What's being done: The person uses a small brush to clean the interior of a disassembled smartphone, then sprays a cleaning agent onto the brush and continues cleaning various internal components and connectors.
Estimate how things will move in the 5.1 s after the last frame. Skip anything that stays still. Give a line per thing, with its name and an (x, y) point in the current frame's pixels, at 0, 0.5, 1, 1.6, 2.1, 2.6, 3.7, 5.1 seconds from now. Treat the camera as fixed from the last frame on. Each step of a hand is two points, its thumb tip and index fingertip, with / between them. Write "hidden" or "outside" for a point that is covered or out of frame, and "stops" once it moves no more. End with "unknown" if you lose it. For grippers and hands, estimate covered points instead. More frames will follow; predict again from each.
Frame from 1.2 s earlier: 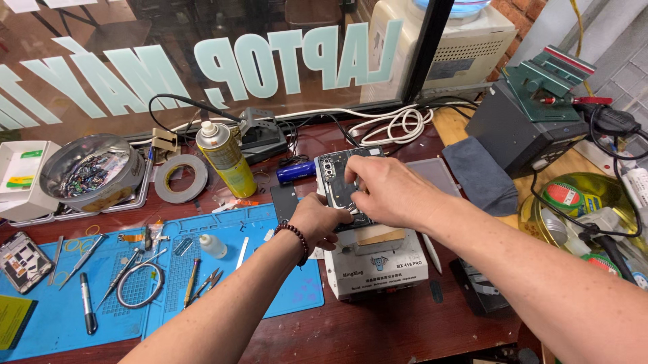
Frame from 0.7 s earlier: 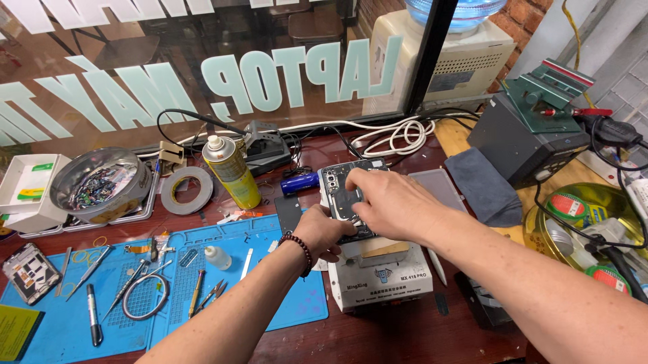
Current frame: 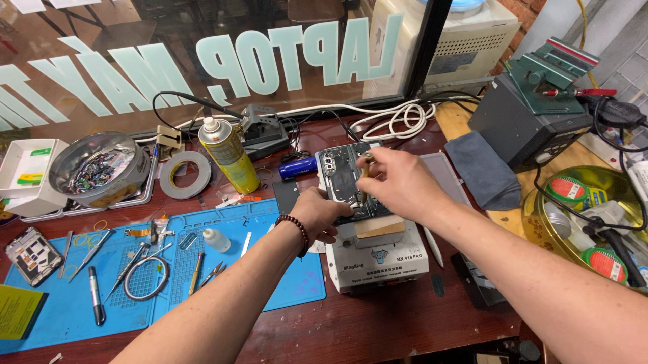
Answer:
gold precision screwdriver: (364, 174) (441, 154) (403, 147) (409, 147) (387, 156) (379, 162) (379, 161) (372, 167)
left hand: (352, 211)/(338, 205) (351, 203)/(319, 197) (349, 207)/(316, 185) (348, 209)/(312, 184) (350, 194)/(338, 187) (345, 188)/(339, 184) (325, 190)/(328, 180) (349, 196)/(341, 200)
right hand: (361, 183)/(362, 162) (434, 157)/(464, 136) (396, 151)/(413, 130) (402, 148)/(423, 129) (383, 155)/(404, 134) (374, 161)/(397, 141) (376, 160)/(399, 142) (371, 164)/(392, 138)

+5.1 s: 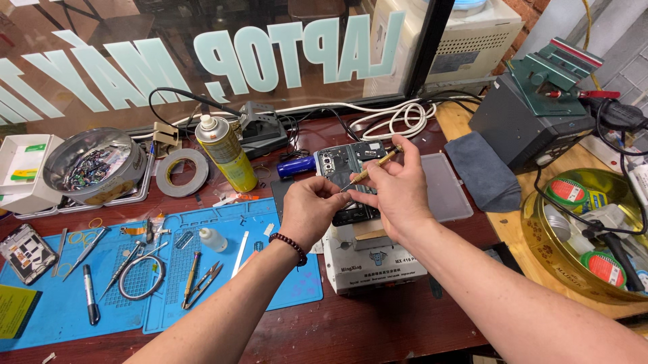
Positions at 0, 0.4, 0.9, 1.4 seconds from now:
gold precision screwdriver: (371, 168) (371, 168) (371, 166) (353, 184)
left hand: (348, 196)/(339, 200) (348, 197)/(339, 200) (327, 206)/(319, 197) (340, 223)/(339, 221)
right hand: (370, 165)/(391, 139) (371, 166)/(391, 139) (367, 167)/(382, 131) (347, 190)/(352, 150)

